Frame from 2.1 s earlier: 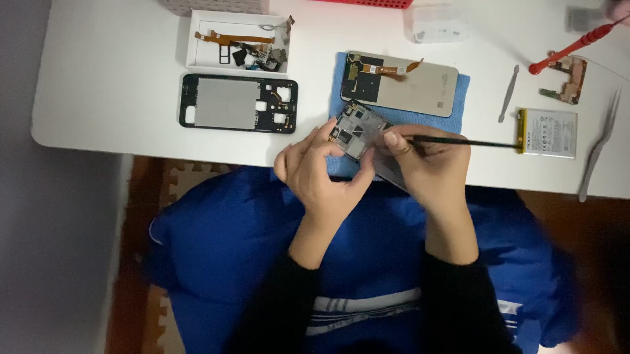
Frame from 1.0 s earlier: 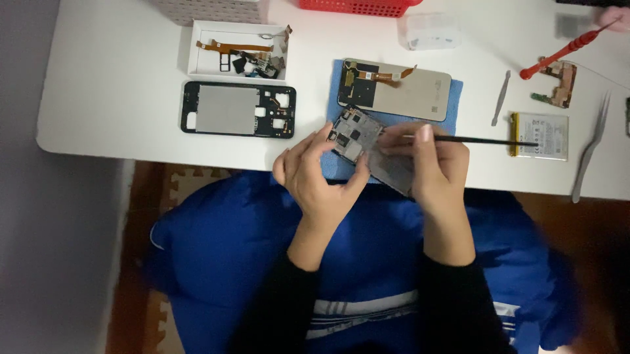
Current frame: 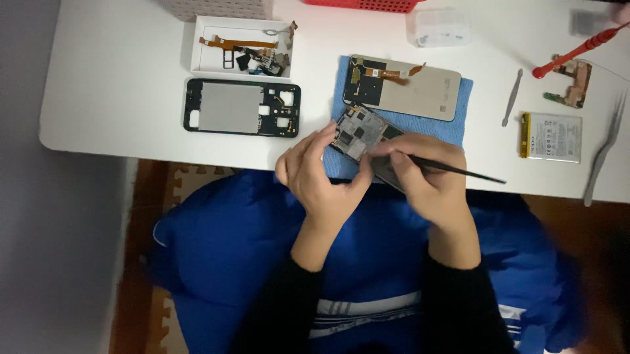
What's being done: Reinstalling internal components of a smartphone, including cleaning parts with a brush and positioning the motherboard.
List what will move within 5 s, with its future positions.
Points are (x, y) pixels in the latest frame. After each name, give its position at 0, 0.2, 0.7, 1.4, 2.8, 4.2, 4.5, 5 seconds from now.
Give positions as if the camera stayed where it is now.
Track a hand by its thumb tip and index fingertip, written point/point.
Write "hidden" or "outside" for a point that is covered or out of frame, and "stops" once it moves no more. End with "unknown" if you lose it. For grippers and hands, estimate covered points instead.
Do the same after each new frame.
thin black brush: (441, 166) (443, 165) (439, 168) (437, 169) (431, 171) (437, 165) (436, 166) (424, 169)
right hand: (388, 148)/(376, 148) (395, 145)/(382, 144) (388, 146)/(374, 147) (387, 147)/(371, 146) (385, 148)/(371, 146) (400, 139)/(386, 136) (402, 137)/(384, 134) (392, 140)/(374, 132)

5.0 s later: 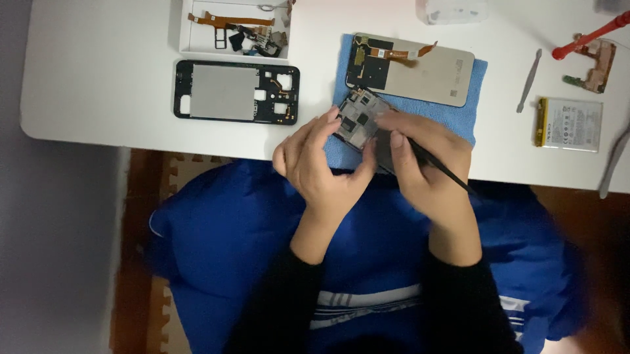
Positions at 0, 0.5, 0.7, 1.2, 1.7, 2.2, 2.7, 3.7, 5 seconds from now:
silver phone midframe: (381, 135) (381, 133) (381, 134) (382, 135) (383, 135) (396, 136) (394, 143) (387, 130) (433, 242)
thin black brush: (433, 160) (436, 158) (439, 159) (445, 155) (453, 156) (515, 165) (560, 173) (620, 131) (620, 124)
left hand: (376, 137)/(340, 124) (371, 138)/(338, 122) (373, 136)/(339, 123) (375, 137)/(339, 122) (372, 136)/(340, 121) (373, 139)/(344, 121) (335, 138)/(322, 124) (328, 130)/(315, 115) (374, 99)/(415, 27)
right hand: (398, 128)/(379, 120) (402, 128)/(383, 118) (403, 128)/(383, 120) (409, 127)/(390, 122) (411, 125)/(391, 124) (488, 131)/(452, 133) (554, 137)/(533, 122) outside/(627, 82) (445, 250)/(435, 230)

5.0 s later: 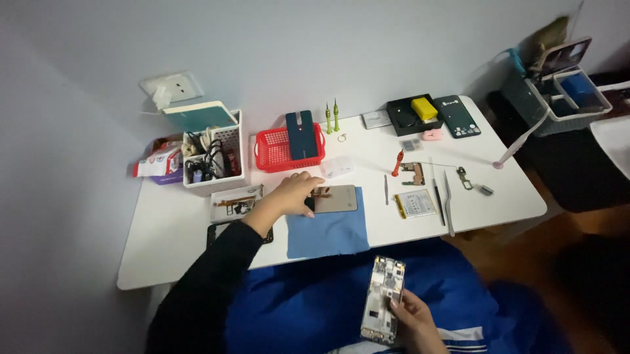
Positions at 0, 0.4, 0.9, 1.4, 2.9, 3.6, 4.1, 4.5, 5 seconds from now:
silver phone midframe: (383, 300) (366, 276) (358, 263) (368, 268) (363, 208) (324, 186) (326, 194) (331, 204) (335, 218)
phone display panel with flex cable: (327, 200) (326, 199) (325, 205) (337, 210) (333, 233) (327, 242) (327, 242) (327, 242) hidden
left hand: (313, 218)/(323, 181) (312, 220)/(315, 190) (319, 195)/(321, 192) (320, 211)/(321, 201) (321, 230)/(319, 221) (306, 179)/(305, 179) (306, 193)/(305, 188) (309, 202)/(307, 196) (314, 212)/(307, 203)
right hand: (391, 302)/(383, 292) (373, 280)/(371, 259) (365, 267)/(362, 244) (376, 273)/(374, 247) (364, 191)/(370, 187) (326, 174)/(331, 169) (329, 180)/(332, 173) (334, 190)/(336, 184) (338, 207)/(343, 199)

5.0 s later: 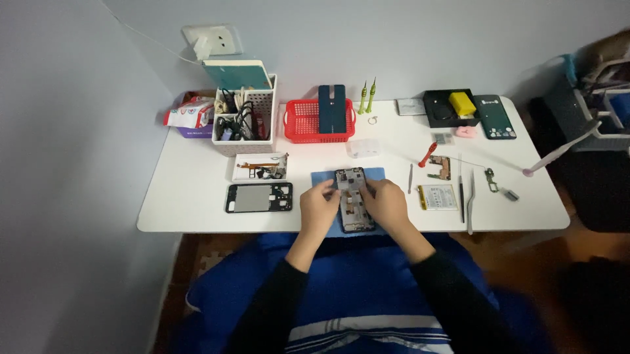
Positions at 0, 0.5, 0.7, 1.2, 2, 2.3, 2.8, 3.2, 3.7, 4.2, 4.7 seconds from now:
left hand: (337, 190)/(330, 181) (339, 195)/(335, 187) (339, 195)/(337, 192) (349, 212)/(341, 186) (344, 216)/(337, 177) (344, 214)/(337, 178) (348, 215)/(339, 181) (351, 216)/(339, 182) (348, 233)/(334, 191) (328, 197)/(331, 182) (327, 200)/(324, 185)
right hand: (361, 189)/(366, 182) (365, 190)/(367, 184) (364, 193)/(366, 187) (364, 192)/(368, 191) (349, 217)/(349, 205) (349, 217)/(348, 204) (351, 220)/(351, 212) (374, 226)/(374, 208) (469, 278)/(471, 270) (343, 227)/(367, 194) (376, 240)/(384, 207)

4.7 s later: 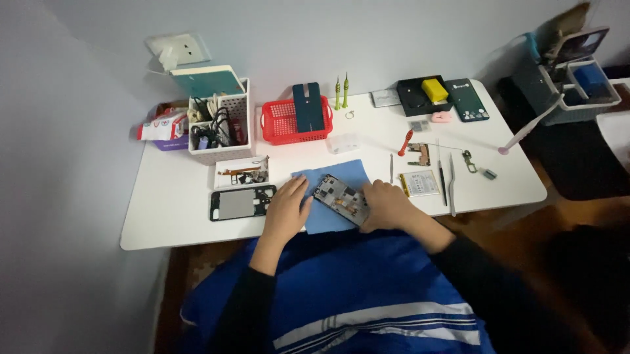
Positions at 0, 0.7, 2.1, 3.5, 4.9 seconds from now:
silver phone midframe: (344, 200) (346, 180) (335, 193) stops
blue cloth: (330, 208) (337, 204) (331, 194) stops
left hand: (312, 197)/(308, 182) (324, 229)/(329, 214) (327, 234)/(331, 219) (329, 218)/(317, 186) (426, 157)/(431, 148)
right hand: (364, 231)/(369, 197) (378, 206)/(365, 172) (370, 203)/(345, 174) (362, 206)/(351, 172) (471, 176)/(464, 147)

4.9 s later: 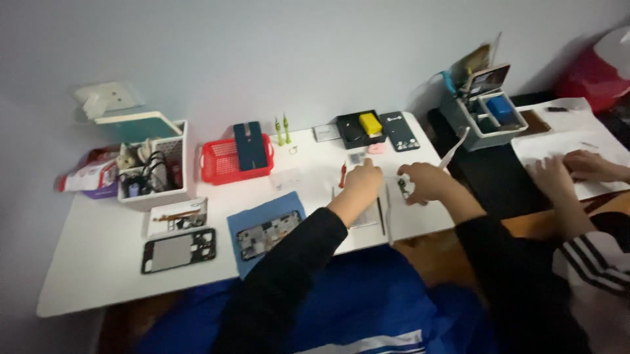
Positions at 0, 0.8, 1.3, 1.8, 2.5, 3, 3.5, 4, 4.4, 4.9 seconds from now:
copper-colored motherboard: hidden hidden (365, 169) (338, 153) (254, 238) (249, 241) stops
small green circuit board: (404, 185) (406, 177) (413, 164) (384, 148) (298, 214) (293, 218) (294, 215) hidden hidden hidden
left hand: (367, 185)/(371, 176) (365, 173)/(369, 159) (368, 168)/(368, 162) (341, 139)/(340, 133) (258, 223)/(255, 218) (254, 228)/(248, 211) (258, 253)/(248, 218) (257, 254)/(247, 218) (257, 254)/(247, 221) (255, 249)/(250, 226)
right hand: (407, 202)/(399, 174) (405, 194)/(406, 173) (407, 173)/(407, 160) (374, 163)/(383, 135) (294, 228)/(289, 207) (291, 233)/(290, 209) (292, 228)/(289, 205) (265, 246)/(267, 235) (265, 247)/(265, 239) (271, 232)/(265, 226)

